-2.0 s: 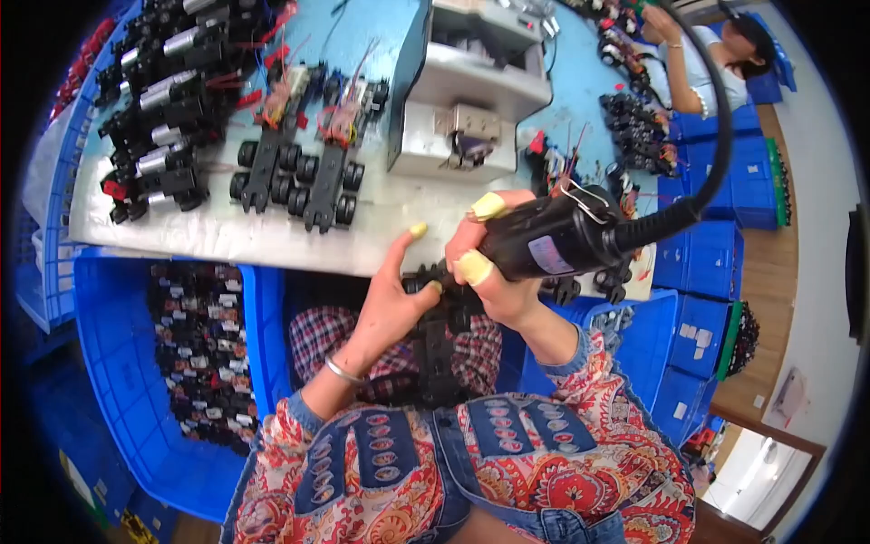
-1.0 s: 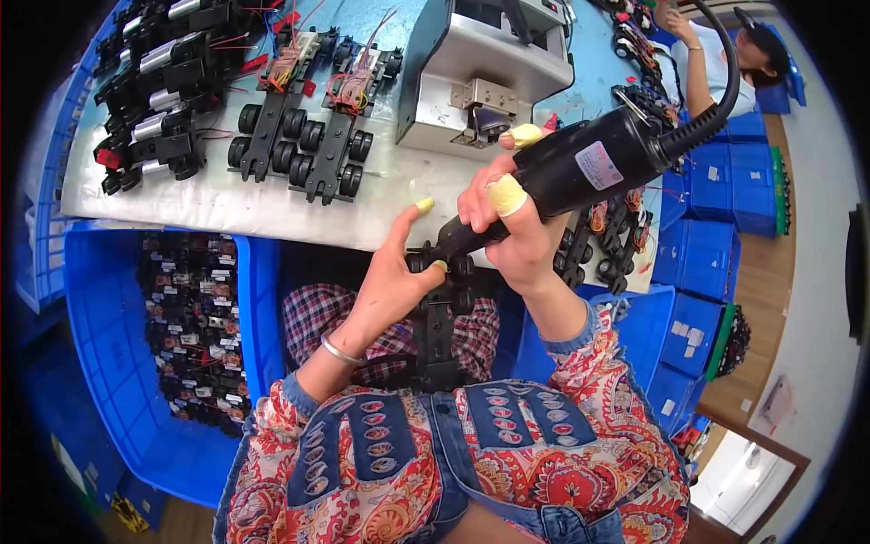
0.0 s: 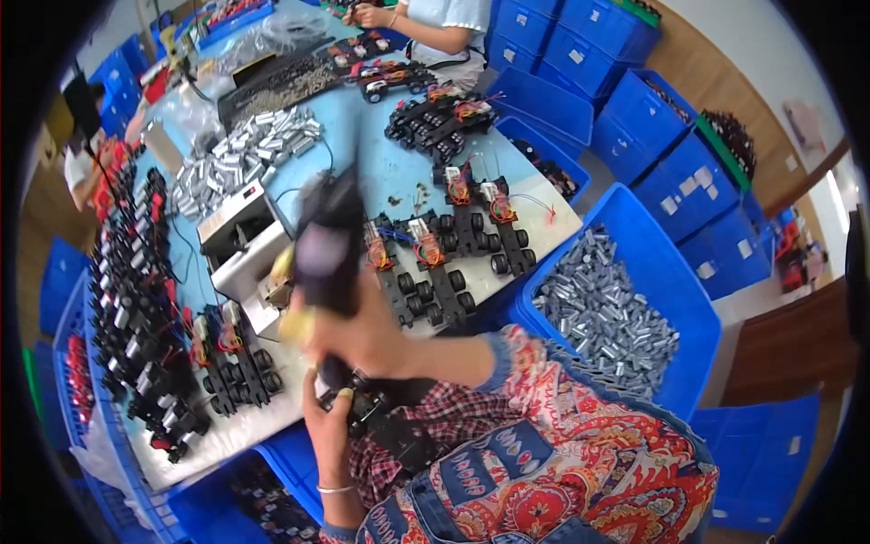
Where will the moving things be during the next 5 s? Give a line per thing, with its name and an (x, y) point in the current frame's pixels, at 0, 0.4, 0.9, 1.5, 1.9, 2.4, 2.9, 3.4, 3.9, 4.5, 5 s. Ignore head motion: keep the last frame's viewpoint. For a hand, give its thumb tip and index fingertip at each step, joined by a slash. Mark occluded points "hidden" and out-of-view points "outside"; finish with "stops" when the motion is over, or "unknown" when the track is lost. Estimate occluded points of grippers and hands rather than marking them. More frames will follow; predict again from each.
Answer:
black electric screwdriver: (330, 265) (683, 280) (627, 268) (610, 253) (620, 246) (386, 158) (236, 220) (272, 250) (322, 303) (331, 316) (249, 218)
black toy truck chassis: (378, 419) (577, 180) (538, 209) stops
black toy truck chassis: hidden hidden hidden (442, 128) (497, 75) (330, 415) (377, 421) (385, 419) stops
left hand: (347, 390)/(324, 362) (597, 252)/(633, 229) (505, 178)/(527, 159) (425, 146)/(446, 141) (467, 100)/(481, 75) (277, 408)/(275, 380) (353, 393)/(340, 367) (367, 394)/(331, 355) stops
right hand: (296, 339)/(292, 305) (683, 295)/(668, 256) (620, 274)/(615, 253) (598, 256)/(592, 237) (610, 247)/(603, 226) (335, 180)/(311, 160) (211, 256)/(208, 230) (245, 285)/(243, 262) (292, 353)/(282, 315) (295, 362)/(294, 333) (219, 236)/(219, 211)

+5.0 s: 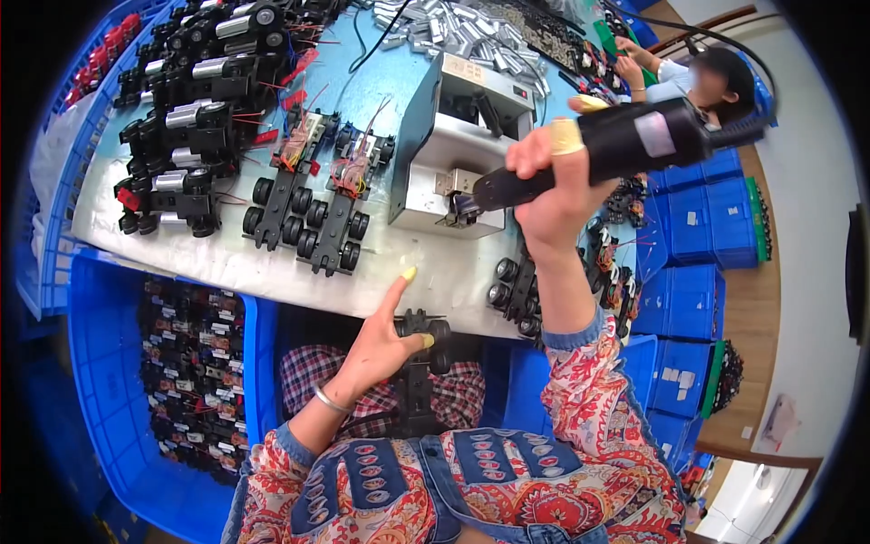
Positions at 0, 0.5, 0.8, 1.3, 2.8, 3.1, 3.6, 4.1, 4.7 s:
black electric screwdriver: (595, 151) (536, 231) (513, 250) (445, 261) (556, 145) (570, 144) stops
black toy truck chassis: (419, 370) (422, 368) (419, 372) (403, 396) (331, 321) (341, 318) (387, 278) (370, 252) (370, 252)
left hand: (421, 336)/(408, 270) (429, 334)/(409, 269) (427, 336)/(406, 272) (413, 329)/(404, 287) (285, 354)/(329, 360) (281, 330)/(316, 334) (380, 253)/(425, 232) (433, 50)/(443, 44) (615, 326)/(609, 314)
right hand: (570, 128)/(572, 103) (504, 230)/(495, 192) (445, 261)/(457, 220) (392, 296)/(409, 247) (552, 148)/(568, 124) (585, 214)/(588, 200) (555, 429)/(559, 423) (461, 406)/(467, 402) (612, 348)/(613, 347)

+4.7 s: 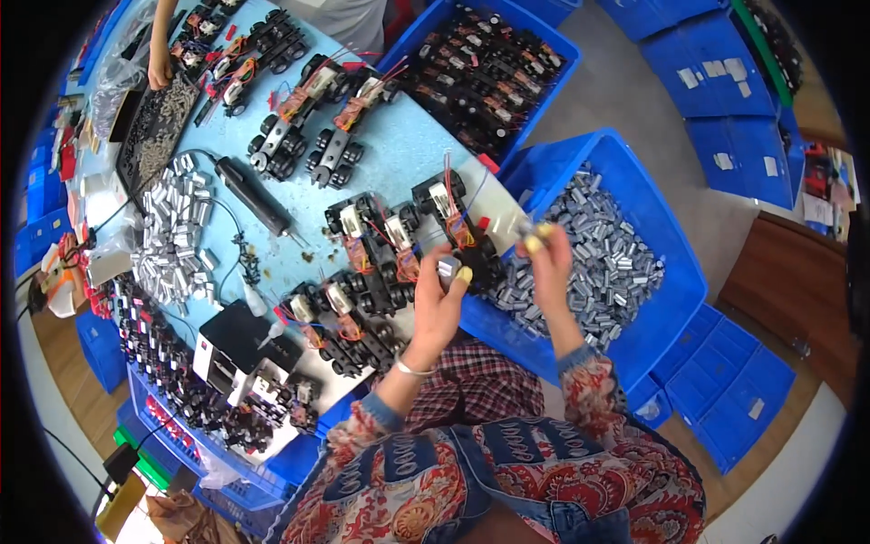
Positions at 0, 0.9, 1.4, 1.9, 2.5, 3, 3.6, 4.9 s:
black toy truck chassis: (459, 231) (459, 231) (459, 231) (459, 231) (528, 218) (501, 231) (499, 233) (469, 219)
silver toy fuel tank: (447, 269) (440, 247) (450, 240) (459, 239) (405, 231) (470, 223) (473, 227) (441, 230)
silver toy fuel tank: (529, 233) (512, 195) (495, 201) (484, 203) (501, 205) (513, 206) (510, 205) hidden
left hand: (462, 279)/(453, 261) (460, 242)/(453, 231) (463, 239)/(453, 224) (474, 241)/(464, 227) (410, 222)/(406, 209) (472, 228)/(468, 215) (474, 237)/(480, 227) (184, 228)/(186, 207)
right hand: (529, 240)/(533, 232) (514, 211)/(515, 189) (503, 201)/(504, 197) (488, 203)/(492, 203) (530, 189)/(528, 185) (505, 212)/(510, 203) (504, 216)/(509, 207) (532, 293)/(532, 286)

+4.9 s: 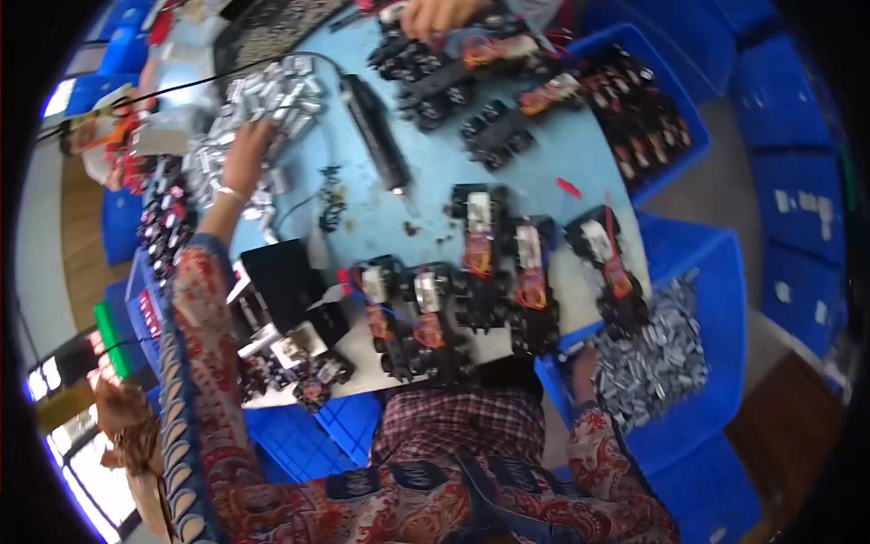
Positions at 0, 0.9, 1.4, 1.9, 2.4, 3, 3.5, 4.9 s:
black toy truck chassis: (531, 283) (531, 283) (531, 283) (531, 283) (554, 294) stops
silver toy fuel tank: hidden (497, 331) (521, 336) (548, 318) (525, 296) (530, 284) (540, 283) (534, 295)
silver toy fuel tank: hidden (552, 262) (549, 285) (571, 278) (571, 274) (577, 277) stops
left hand: (268, 142)/(279, 121) (492, 326)/(496, 306) (525, 338)/(527, 325) (550, 321)/(542, 303) (529, 297)/(516, 281) (532, 294)/(526, 273) (544, 292)/(542, 270) (369, 213)/(370, 182)
right hand: (582, 354)/(584, 348) (555, 282)/(561, 265) (557, 294)/(560, 280) (611, 279)/(621, 258) (558, 324)/(571, 295) (570, 315)/(576, 295) (572, 315)/(578, 296) (584, 360)/(580, 360)

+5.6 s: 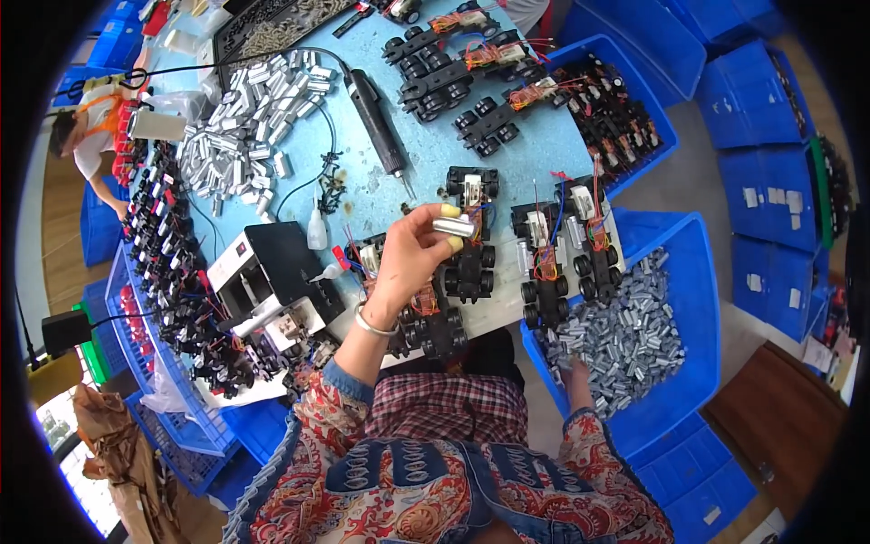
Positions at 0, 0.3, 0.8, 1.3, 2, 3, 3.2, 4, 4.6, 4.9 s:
black toy truck chassis: (472, 235) (472, 235) (472, 235) (458, 232) (470, 277) (476, 269) (474, 267) (483, 287) (474, 261) (477, 265)
silver toy fuel tank: (454, 226) (447, 221) (419, 219) (431, 230) (449, 264) (451, 267) (448, 266) (467, 271) (446, 260) (448, 255)
silver toy fuel tank: hidden (605, 347) (491, 232) (482, 200) (484, 241) (499, 257) (496, 254) (451, 209) hidden hidden
left hand: (452, 242)/(452, 218) (444, 235)/(446, 211) (421, 213)/(420, 203) (450, 227)/(444, 224) (460, 271)/(450, 258) (467, 276)/(457, 256) (468, 278)/(459, 255) (477, 271)/(465, 252) (457, 266)/(451, 251) (449, 260)/(451, 251)
right hand: (573, 354)/(568, 355) (603, 349)/(610, 341) (486, 239)/(502, 228) (484, 211)/(492, 194) (492, 256)/(500, 231) (502, 267)/(506, 255) (499, 266)/(503, 255) (447, 216)/(458, 184) (632, 337)/(631, 334) (566, 348)/(572, 349)

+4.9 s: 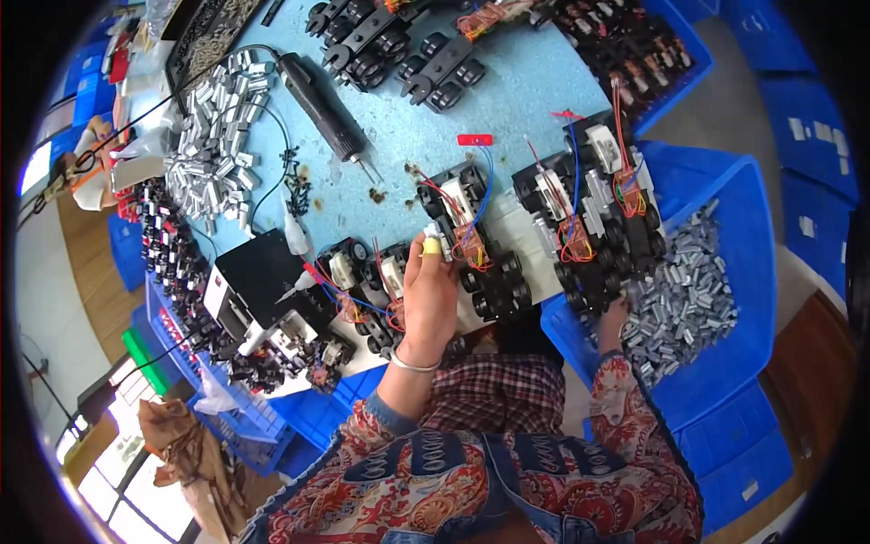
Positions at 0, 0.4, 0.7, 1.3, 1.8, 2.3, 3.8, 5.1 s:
black toy truck chassis: (473, 241) (468, 239) (478, 232) (485, 239) (475, 244) (471, 241) (482, 246) (522, 229)
silver toy fuel tank: (435, 235) (433, 234) (445, 229) (459, 233) (454, 237) (448, 241) hidden (497, 229)
silver toy fuel tank: hidden (636, 331) (498, 211) (518, 235) (504, 234) (499, 223) hidden (543, 211)
left hand: (436, 242)/(440, 229) (435, 239)/(442, 223) (450, 237)/(459, 223) (474, 241)/(485, 228) (461, 245)/(477, 228) (460, 249)/(469, 229) (479, 259)/(477, 240) (374, 352)/(345, 347)
right hand: (609, 300)/(616, 299) (628, 327)/(636, 316) (514, 234)/(526, 214) (510, 247)/(527, 232) (513, 236)/(517, 216) (507, 238)/(509, 222) (500, 254)/(499, 228) (491, 316)/(497, 289)

